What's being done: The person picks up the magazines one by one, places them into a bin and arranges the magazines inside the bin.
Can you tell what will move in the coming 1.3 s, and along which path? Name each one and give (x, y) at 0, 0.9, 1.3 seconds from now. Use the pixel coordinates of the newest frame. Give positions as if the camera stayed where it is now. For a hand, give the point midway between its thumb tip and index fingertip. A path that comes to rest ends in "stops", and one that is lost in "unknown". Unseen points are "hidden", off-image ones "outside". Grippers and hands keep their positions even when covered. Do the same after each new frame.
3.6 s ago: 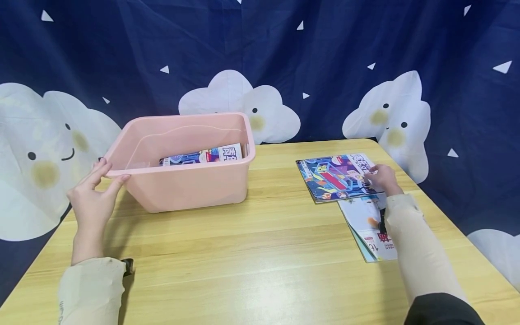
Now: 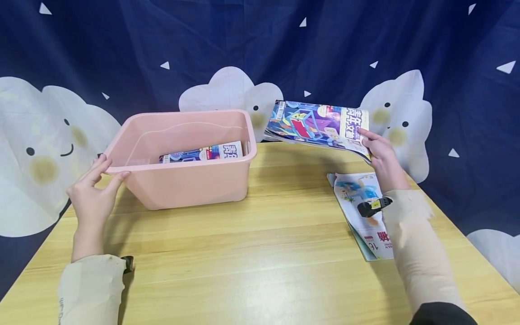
dark blue illustrated magazine: (318, 125) (259, 117) hidden
right hand: (360, 133) (305, 120) unknown

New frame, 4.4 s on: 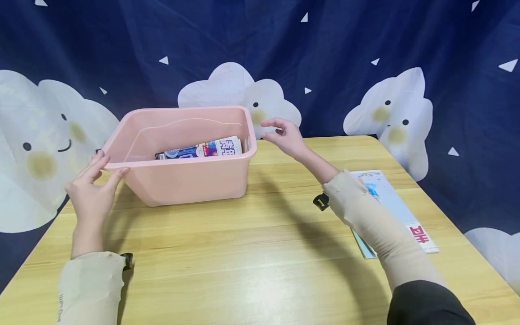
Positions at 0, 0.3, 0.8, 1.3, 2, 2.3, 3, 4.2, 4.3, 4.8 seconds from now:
pale blue magazine with red title: (383, 209) (383, 209) (383, 209) (383, 209) (383, 209) (383, 209) (378, 211) (347, 212) (344, 209) (340, 204)
right hand: (261, 130) (277, 138) (299, 154) (319, 165) (348, 172) (351, 174) (350, 181) (362, 180) stops

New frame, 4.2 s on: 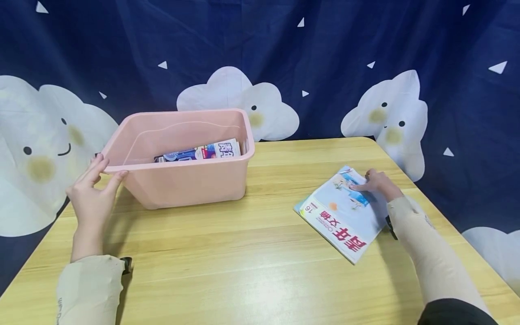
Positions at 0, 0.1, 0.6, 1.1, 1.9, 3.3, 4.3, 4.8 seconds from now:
pale blue magazine with red title: (344, 211) (341, 209) (337, 204) (337, 196) (337, 180) (314, 138) (271, 126) (247, 117)

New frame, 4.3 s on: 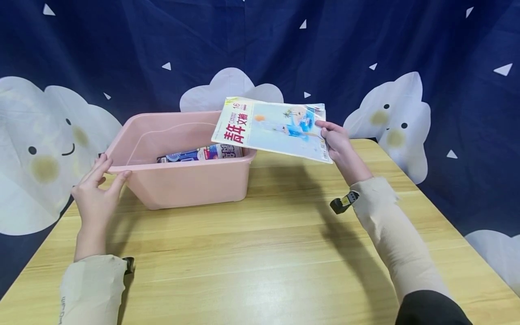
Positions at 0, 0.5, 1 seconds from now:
pale blue magazine with red title: (272, 127) (248, 119) (225, 112)
right hand: (317, 125) (294, 115) (274, 107)

